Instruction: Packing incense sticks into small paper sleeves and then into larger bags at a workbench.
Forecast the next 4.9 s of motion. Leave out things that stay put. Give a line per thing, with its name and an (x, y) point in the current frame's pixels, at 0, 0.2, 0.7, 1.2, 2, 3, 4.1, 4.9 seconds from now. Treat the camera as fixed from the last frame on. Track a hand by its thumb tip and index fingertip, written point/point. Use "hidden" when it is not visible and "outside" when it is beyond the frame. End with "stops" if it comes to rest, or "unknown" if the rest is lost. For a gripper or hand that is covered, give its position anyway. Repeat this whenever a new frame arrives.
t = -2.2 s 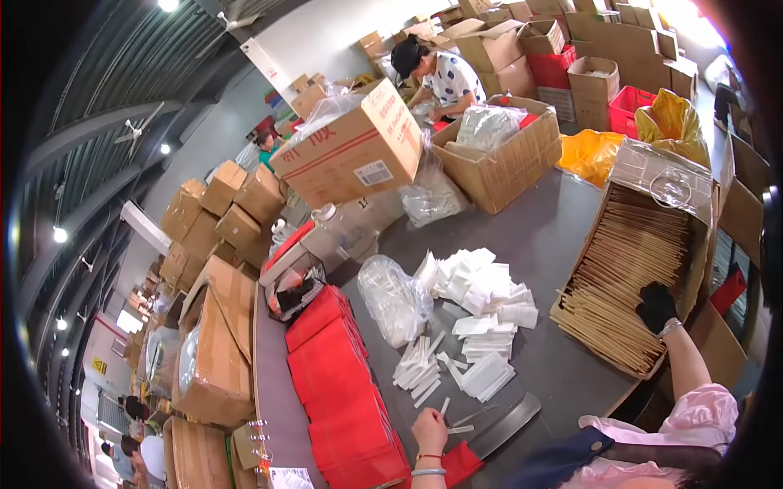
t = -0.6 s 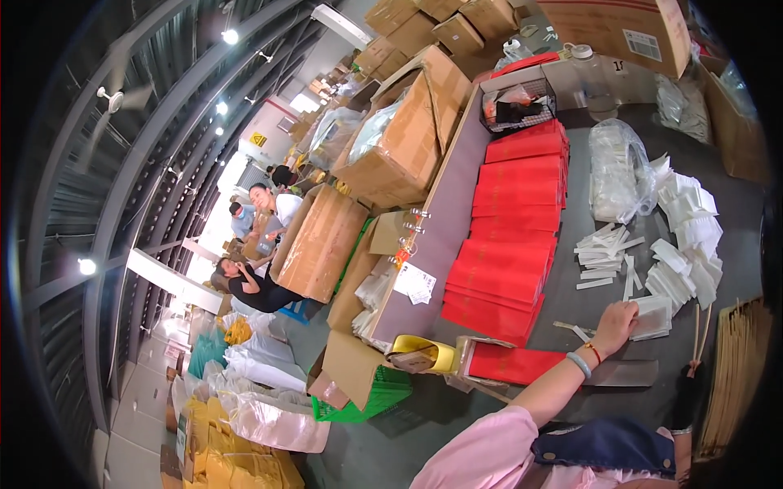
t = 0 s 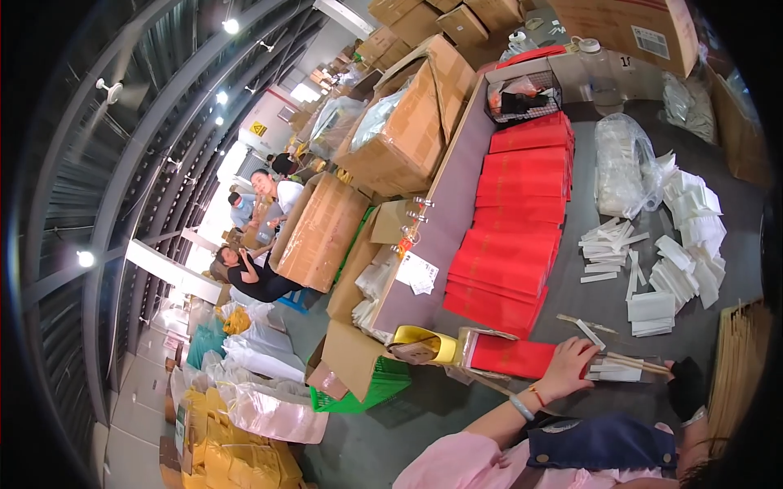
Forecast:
metal guide tray: (636, 370) (636, 370) (628, 368) (653, 345) (641, 363) (631, 373) stops
red paper sleeve: (524, 359) (526, 363) (532, 362) (491, 314) stops
red paper sleeve: hidden hidden hidden (537, 362) (525, 357) (527, 356) (520, 358) (520, 358)
left hand: (591, 379)/(599, 347) (591, 385)/(601, 348) (601, 374)/(616, 348) (560, 317)/(560, 305) (585, 370)/(567, 336) (590, 366)/(578, 330) (589, 333)/(587, 330) (637, 322)/(635, 312)
right hand: (672, 377)/(670, 368) (650, 375)/(650, 366) (618, 378)/(630, 358) (659, 374)/(674, 348) (634, 392)/(649, 360) (641, 391)/(651, 368) unknown

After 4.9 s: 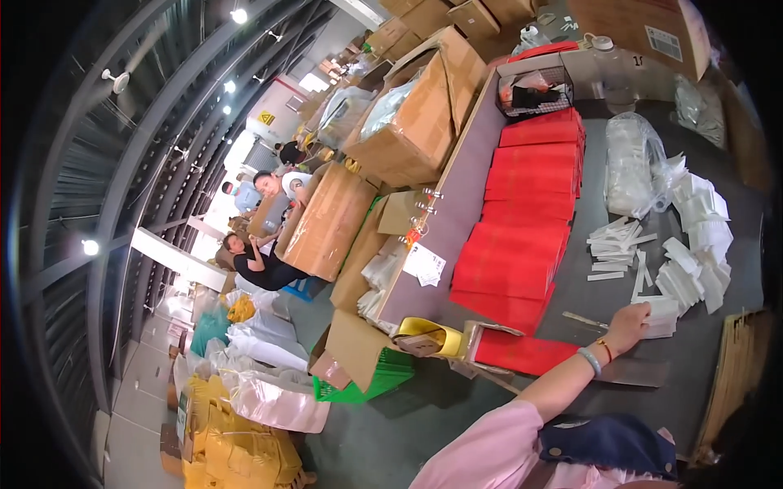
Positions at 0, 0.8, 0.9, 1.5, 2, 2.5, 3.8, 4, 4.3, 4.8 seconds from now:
red paper sleeve: (529, 355) (531, 357) (530, 359) (541, 360) (501, 306) stops
pair of wooden sticks: hidden (640, 371) (622, 367) hidden hidden hidden hidden hidden hidden hidden
pair of wooden sticks: hidden hidden hidden hidden hidden hidden hidden hidden (688, 358) (625, 367)
white folded napkin: (656, 312) (621, 369) (621, 373) hidden hidden hidden hidden hidden hidden hidden
white folded napkin: hidden hidden hidden hidden (656, 312) (656, 312) (655, 310) (654, 311) (632, 371) (622, 377)
left hand: (645, 324)/(643, 313) (588, 387)/(599, 349) (595, 388)/(607, 350) (611, 380)/(615, 376) (590, 364)/(575, 328) (590, 373)/(573, 333) (634, 321)/(631, 307) (635, 323)/(631, 313) (612, 375)/(615, 362) (603, 386)/(615, 348)
right hand: (721, 376)/(726, 365) (669, 380)/(668, 373) (651, 376)/(652, 371) (629, 393)/(646, 367) (643, 398)/(661, 365) (631, 402)/(647, 373) unknown

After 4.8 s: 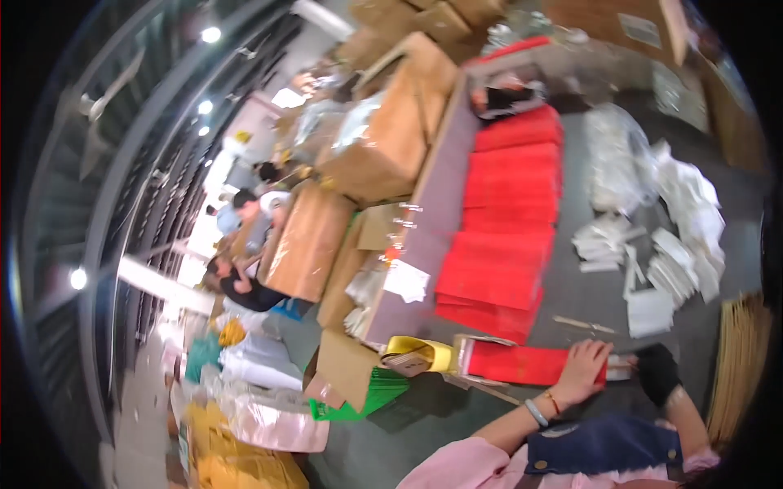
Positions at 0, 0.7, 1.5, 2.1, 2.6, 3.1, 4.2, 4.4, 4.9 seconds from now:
metal guide tray: (621, 368) (630, 359) (631, 365) (611, 376) (648, 363) (681, 348) stops
red paper sleeve: (529, 364) (528, 340) (490, 317) stops
pair of wooden sticks: hidden hidden hidden hidden hidden hidden (679, 322) (672, 332) (648, 348)
white folded napkin: hidden hidden hidden hidden (644, 306) (644, 306) (628, 371) stops
thin white toothpick packet: hidden hidden hidden hidden (622, 262) (616, 307) (644, 349) (642, 356) hidden
thin white toothpick packet: hidden hidden hidden hidden hidden (607, 283) (598, 296) stops
left hand: (599, 383)/(607, 345) (587, 358)/(596, 352) (590, 365)/(573, 332) (593, 368)/(577, 330) (620, 283)/(614, 279) (610, 308)/(607, 304) (619, 364)/(622, 351) (631, 363)/(631, 356) (609, 373)/(612, 362)
right hand: (637, 371)/(640, 366) (639, 377)/(651, 354) (639, 381)/(651, 351) (605, 390)/(615, 361) (655, 371)/(669, 346) unknown

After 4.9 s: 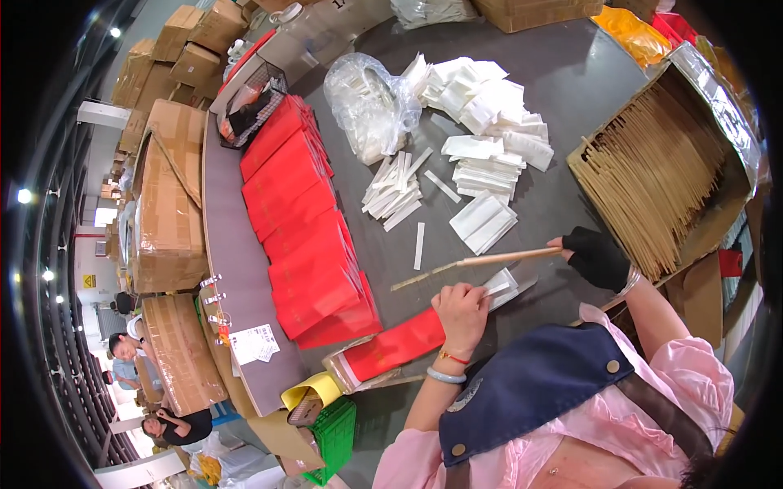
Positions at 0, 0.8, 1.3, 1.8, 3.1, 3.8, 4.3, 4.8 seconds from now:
metal guide tray: (519, 284) (533, 259) (513, 270) (498, 294) (489, 296) (501, 291) stops
red paper sleeve: (398, 345) (402, 341) (325, 325) stops
red paper sleeve: hidden hidden (420, 333) (396, 344) (388, 346) stops
pair of wooden sticks: hidden hidden hidden hidden hidden hidden (678, 156) (512, 249)
white folded napkin: hidden hidden hidden hidden hidden (484, 218) (481, 223) (496, 290)
thin white toothpick packet: (418, 246) (418, 246) (418, 246) (418, 246) (418, 246) (432, 236) (465, 222) hidden
left hand: (489, 299)/(483, 288) (482, 311)/(477, 280) (414, 301)/(392, 281) (464, 312)/(418, 294) (413, 317)/(384, 306) (430, 251)/(424, 252) (465, 236)/(455, 228) (482, 304)/(479, 298)
right hand: (566, 256)/(556, 247) (495, 308)/(487, 288) (529, 289)/(528, 250) (499, 322)/(489, 287) (532, 295)/(520, 255) (674, 216)/(675, 204) (690, 207)/(693, 202) (568, 251)/(556, 240)

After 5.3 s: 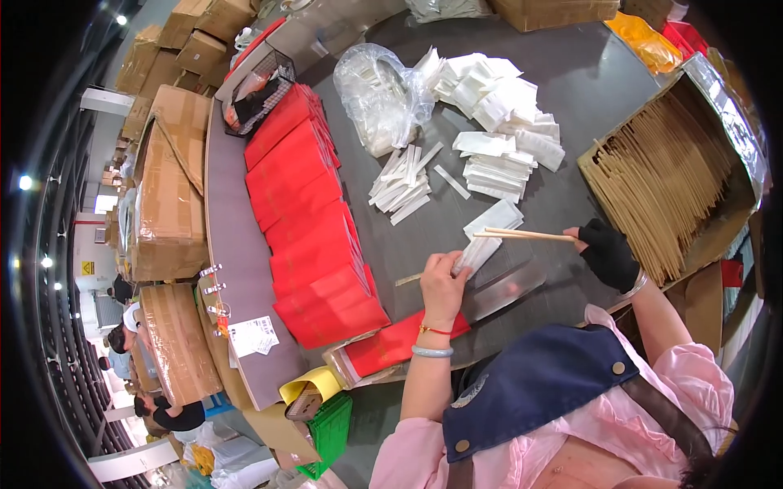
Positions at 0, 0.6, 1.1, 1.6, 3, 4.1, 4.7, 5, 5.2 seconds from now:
metal guide tray: (507, 290) (507, 290) (536, 259) (522, 263) (508, 280) (508, 280) (508, 280) (503, 280) (514, 251)
red paper sleeve: (398, 342) (397, 341) (405, 335) (331, 322) stops
red paper sleeve: hidden hidden hidden (394, 341) (394, 341) (398, 339) (396, 348) (395, 341) (358, 318)
pair of wooden sticks: (526, 235) (510, 286) hidden hidden hidden hidden hidden hidden hidden
pair of wooden sticks: hidden hidden hidden hidden hidden (561, 218) (503, 272) hidden hidden
white folded napkin: (477, 253) (498, 296) hidden hidden hidden hidden hidden hidden hidden
white folded napkin: hidden (479, 249) (479, 249) (479, 249) (482, 248) (497, 280) (502, 284) hidden hidden
left hand: (468, 269)/(459, 254) (476, 324)/(458, 294) (489, 308)/(484, 275) (393, 290)/(384, 275) (471, 254)/(462, 252) (469, 319)/(452, 289) (492, 309)/(475, 274) (476, 307)/(481, 282) (413, 299)/(419, 285)
right hand: (579, 245)/(570, 234) (551, 270)/(544, 264) (499, 309)/(488, 284) (541, 280)/(539, 241) (666, 208)/(674, 194) (619, 229)/(614, 218) (522, 270)/(525, 264) (513, 295)/(501, 260) (538, 275)/(534, 240)

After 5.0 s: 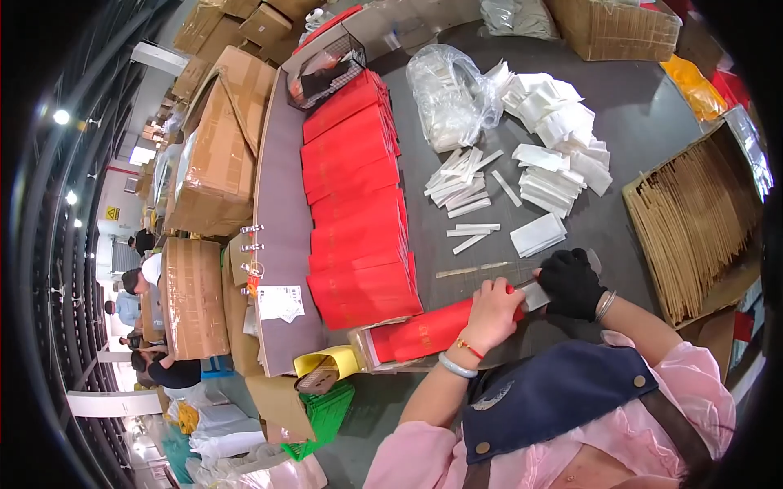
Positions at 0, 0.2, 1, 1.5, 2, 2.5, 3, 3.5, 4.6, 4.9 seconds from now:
metal guide tray: (538, 292) (553, 266) (531, 297) (542, 295) (542, 295) (542, 295) (572, 272) (556, 273) (540, 295) (540, 295)
red paper sleeve: (434, 329) (404, 300) (376, 305) (376, 305) (376, 305) (376, 305) (376, 305) hidden hidden hidden
red paper sleeve: hidden (462, 324) (425, 333) (419, 333) (419, 333) (425, 333) (436, 329) (376, 303) stops
white folded napkin: (537, 233) (537, 233) (537, 233) (537, 233) (537, 239) (533, 297) hidden hidden hidden hidden
thin white toothpick packet: (469, 243) (469, 243) (469, 243) (500, 241) hidden hidden hidden hidden hidden hidden
thin white toothpick packet: hidden hidden hidden hidden (500, 221) (500, 221) (500, 221) (500, 221) (510, 213) (525, 238)
left hand: (508, 314)/(518, 290) (453, 294)/(462, 282) (495, 302)/(460, 277) (493, 252)/(486, 250) (521, 247)/(513, 238) (502, 325)/(491, 295) (518, 316)/(517, 281) (427, 279)/(421, 256) (495, 230)/(492, 229) (518, 250)/(511, 236)
right hand: (545, 308)/(540, 273) (571, 292)/(574, 257) (519, 324)/(517, 289) (697, 254)/(703, 247) (709, 254)/(712, 248) (588, 284)/(580, 275) (527, 314)/(529, 286) (568, 294)/(574, 257) (700, 248)/(707, 240) (691, 254)/(694, 249)

